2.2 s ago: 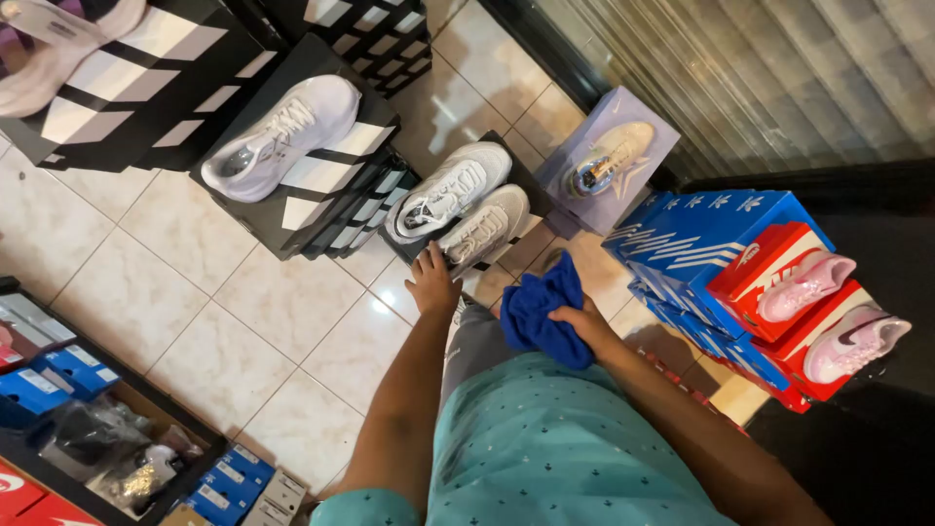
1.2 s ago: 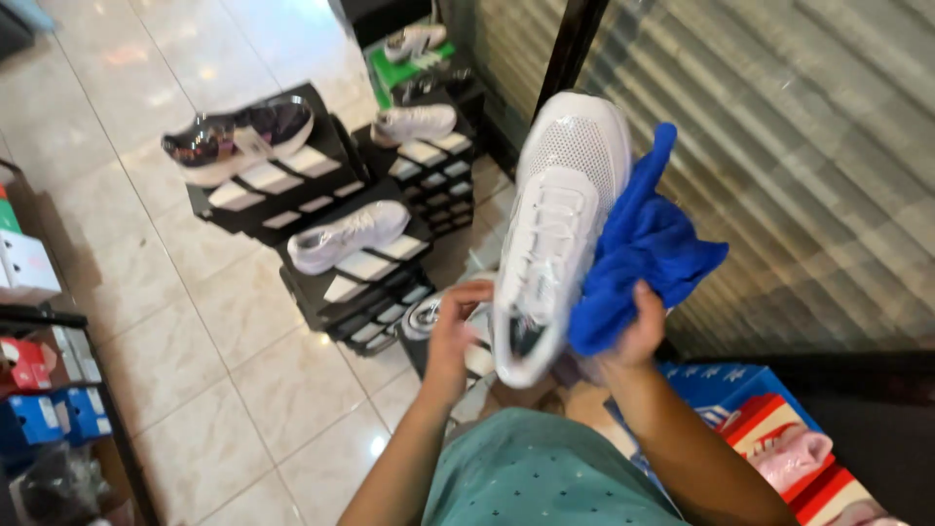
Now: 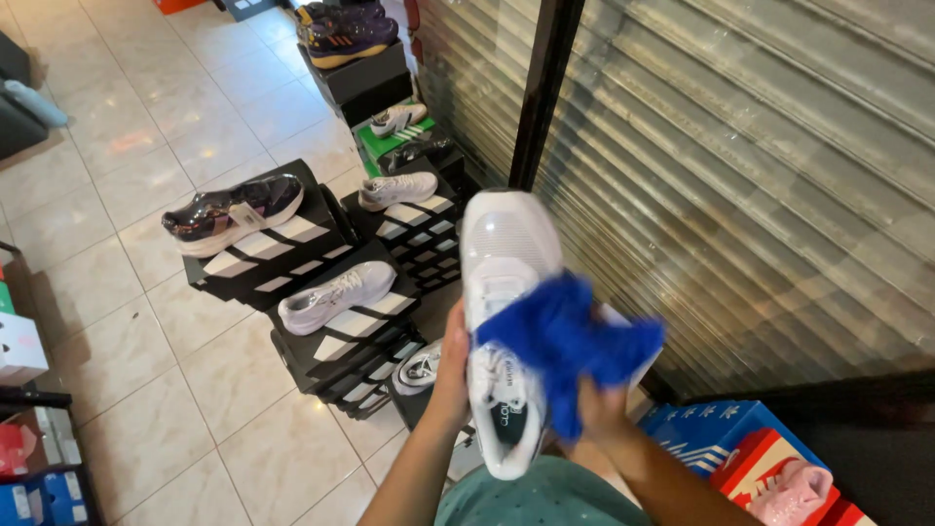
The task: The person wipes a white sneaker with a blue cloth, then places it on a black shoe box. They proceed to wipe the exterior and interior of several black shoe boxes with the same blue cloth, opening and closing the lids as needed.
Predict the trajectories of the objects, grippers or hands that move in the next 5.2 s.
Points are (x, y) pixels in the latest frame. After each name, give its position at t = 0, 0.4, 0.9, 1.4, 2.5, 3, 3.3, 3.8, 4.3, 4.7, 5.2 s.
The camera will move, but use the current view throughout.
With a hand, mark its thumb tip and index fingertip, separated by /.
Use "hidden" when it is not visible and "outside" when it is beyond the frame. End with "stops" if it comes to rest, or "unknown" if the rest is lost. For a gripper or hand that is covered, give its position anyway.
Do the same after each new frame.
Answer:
blue cloth: (570, 343) (593, 309) (559, 271) (577, 234) (585, 272) (577, 348) (554, 310) (526, 281) (438, 332) (459, 355) (550, 337)
white mesh sneaker: (507, 329) (518, 338) (530, 385) (518, 365) (501, 313) (421, 274) (471, 304) (471, 332) (449, 250) (399, 278) (468, 335)
left hand: (461, 333)/(481, 294) (477, 349)/(504, 328) (500, 375)/(493, 312) (488, 391)/(471, 324) (500, 352)/(472, 288) (421, 301)/(371, 280) (430, 314)/(418, 278) (457, 345)/(441, 295) (460, 355)/(431, 305) (420, 341)/(374, 303) (423, 369)/(420, 312)
right hand: (576, 371)/(585, 328) (593, 367)/(598, 319) (583, 321)/(581, 270) (553, 274)/(560, 231) (540, 328)/(566, 289) (537, 390)/(550, 381) (569, 318)/(547, 293) (497, 362)/(510, 295) (462, 408)/(447, 366) (481, 419)/(485, 393) (523, 351)/(502, 304)

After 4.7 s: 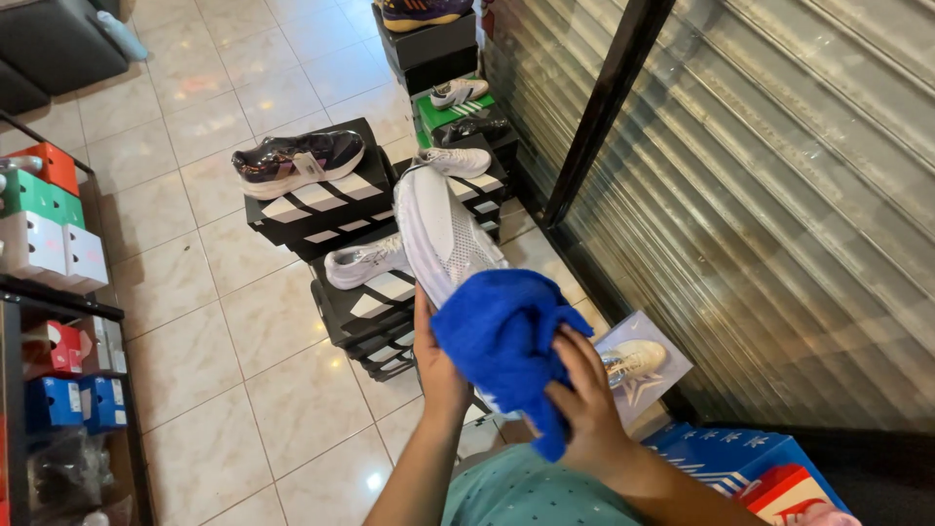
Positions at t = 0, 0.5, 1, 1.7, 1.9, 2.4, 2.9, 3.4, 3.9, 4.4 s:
blue cloth: (504, 339) (603, 331) (591, 313) (516, 308) (490, 336) (424, 342) (314, 388) (518, 326) (453, 334) (409, 326)
white mesh sneaker: (450, 256) (515, 320) (512, 337) (478, 396) (476, 419) (449, 367) (414, 329) (457, 334) (423, 293) (405, 286)
left hand: (466, 320)/(423, 278) (472, 348)/(470, 291) (481, 340)/(468, 284) (444, 349)/(467, 312) (436, 338)/(466, 310) (393, 339)/(440, 319) (358, 324)/(409, 318) (448, 327)/(431, 278) (410, 320)/(429, 273) (390, 314)/(414, 271)
right hand: (521, 405)/(528, 380) (574, 342)/(556, 292) (579, 348)/(581, 319) (513, 351)/(511, 296) (488, 414)/(470, 344) (433, 446)/(399, 390) (325, 480)/(298, 436) (510, 308)/(514, 300) (436, 321)/(441, 298) (402, 291)/(415, 294)

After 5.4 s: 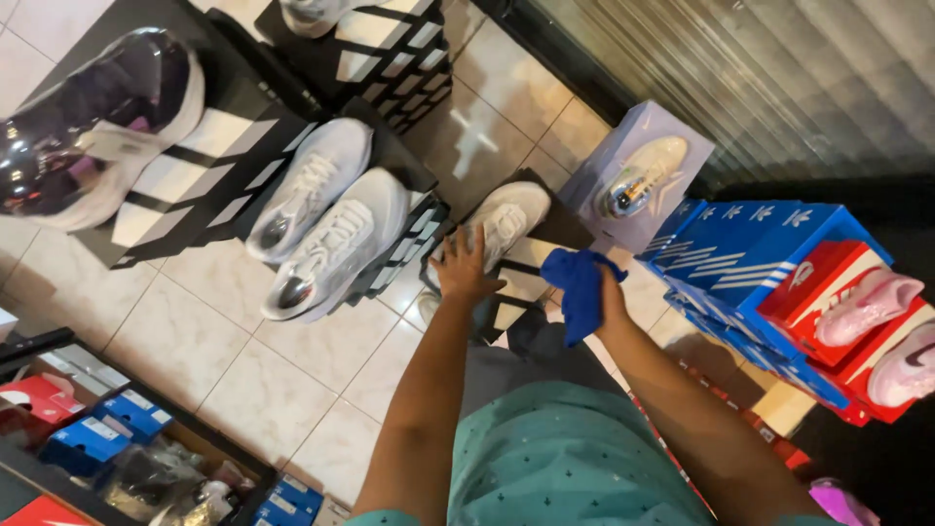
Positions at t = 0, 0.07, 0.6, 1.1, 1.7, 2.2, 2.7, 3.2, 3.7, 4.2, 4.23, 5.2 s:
blue cloth: (579, 286) (571, 288) (584, 273) (619, 337) (409, 404) (397, 324) (483, 266) (325, 350) (281, 305) (483, 230) (482, 207) (335, 373)
white mesh sneaker with tag: (497, 226) (493, 229) (539, 243) (545, 296) (349, 333) (336, 365) (379, 297) (407, 292) (402, 301) (403, 301) (399, 315) (203, 193)
left hand: (499, 284)/(477, 224) (499, 285)/(479, 225) (530, 293)/(501, 252) (490, 296)/(513, 261) (320, 363)/(397, 295) (296, 358)/(377, 279) (279, 334)/(354, 273) (358, 331)/(367, 267) (356, 331)/(369, 302) (341, 342)/(345, 277) (345, 356)/(344, 282) (210, 289)/(175, 229)
right hand: (589, 254)/(570, 255) (577, 259)/(572, 267) (585, 237)/(576, 244) (615, 308)/(653, 270) (408, 440)/(418, 395) (405, 395)/(410, 315) (439, 355)/(446, 326) (347, 429)/(304, 401) (334, 406)/(276, 360) (453, 230)/(443, 245) (447, 241)/(442, 238) (319, 459)/(309, 393)

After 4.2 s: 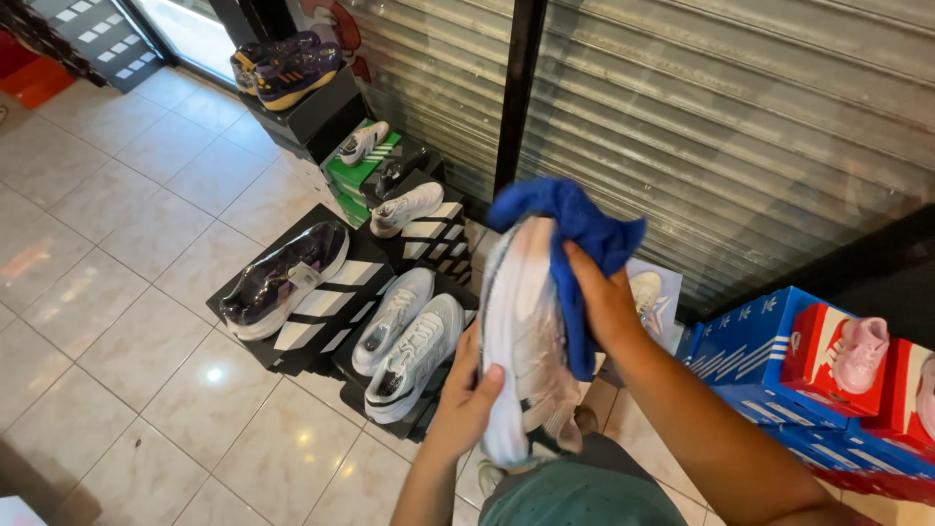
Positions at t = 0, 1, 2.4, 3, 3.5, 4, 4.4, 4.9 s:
blue cloth: (579, 241) (504, 358) (601, 376) (561, 310) (585, 369) (609, 455) (598, 389) (561, 372)
white mesh sneaker with tag: (526, 343) (419, 264) (464, 301) (494, 290) (494, 310) (520, 312) (525, 351) (504, 349)
left hand: (497, 369)/(487, 323) (436, 301)/(398, 287) (418, 332)/(440, 293) (505, 361)/(486, 316) (470, 359)/(454, 316) (463, 345)/(471, 306) (500, 386)/(497, 319) (475, 372)/(471, 316)
right hand: (563, 261)/(555, 270) (499, 432)/(486, 379) (600, 385)/(588, 365) (525, 399)/(534, 301) (571, 380)/(568, 355) (575, 414)/(572, 394) (574, 395)/(564, 376) (560, 367)/(548, 353)

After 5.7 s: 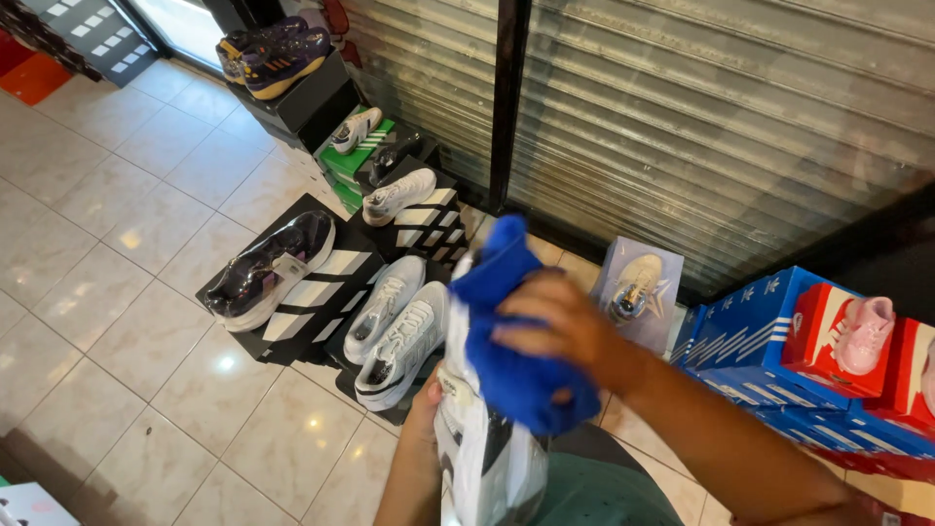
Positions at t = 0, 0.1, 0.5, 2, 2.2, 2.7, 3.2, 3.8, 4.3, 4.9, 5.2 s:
blue cloth: (519, 336) (541, 307) (501, 378) (600, 356) (624, 341) (626, 389) (526, 329) (496, 353) (498, 353) (581, 348) (580, 303)
white mesh sneaker with tag: (482, 416) (495, 412) (511, 379) (517, 353) (557, 345) (605, 311) (451, 313) (415, 307) (415, 309) (394, 333) (394, 333)
left hand: (457, 385)/(489, 334) (458, 385)/(491, 336) (453, 366)/(491, 331) (471, 339)/(496, 322) (538, 346)/(537, 314) (627, 350)/(597, 290) (471, 339)/(447, 292) (427, 315)/(407, 280) (428, 314)/(410, 277) (517, 360)/(515, 344) (530, 387)/(518, 386)
right hand: (531, 387)/(500, 315) (527, 332)/(525, 262) (546, 426)/(480, 399) (580, 364)/(578, 354) (614, 309)/(617, 317) (638, 325)/(612, 330) (531, 304)/(527, 310) (497, 324)/(500, 332) (500, 325)/(503, 333) (570, 334)/(576, 329) (591, 368)/(569, 324)

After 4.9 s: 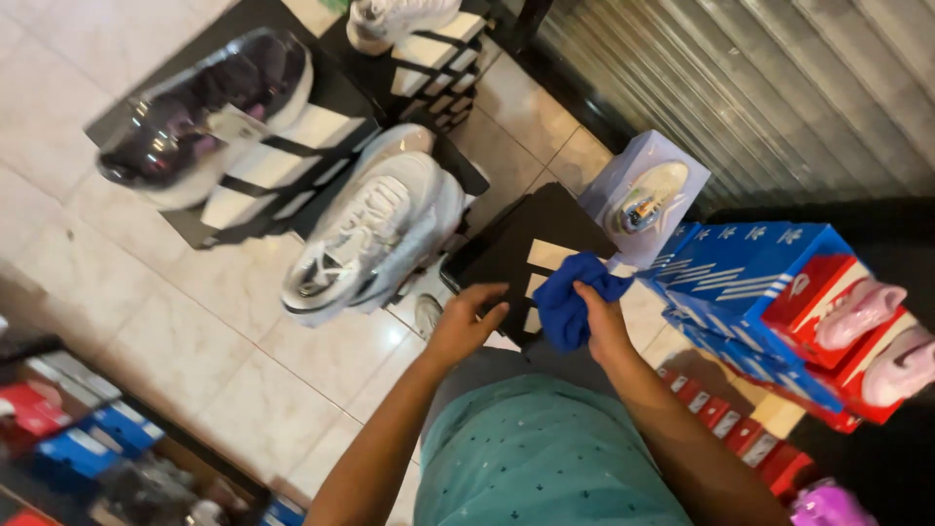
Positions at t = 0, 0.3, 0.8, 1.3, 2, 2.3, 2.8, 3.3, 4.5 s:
blue cloth: (576, 298) (589, 241) (539, 255) (551, 229) (553, 187) (517, 216) (538, 196) (528, 200) (569, 236)
left hand: (506, 308)/(507, 287) (504, 310)/(490, 303) (473, 300)/(458, 310) (481, 287)/(469, 284) (497, 283)/(474, 284) (497, 283)/(478, 286) (493, 283)/(472, 286) (485, 291)/(465, 296) (483, 287)/(474, 285)
right hand: (570, 281)/(577, 273) (577, 315)/(569, 262) (560, 259)/(557, 220) (544, 271)/(534, 239) (534, 207)/(547, 190) (473, 244)/(483, 240) (509, 198)/(522, 198) (500, 210)/(510, 206) (552, 269)/(552, 240)

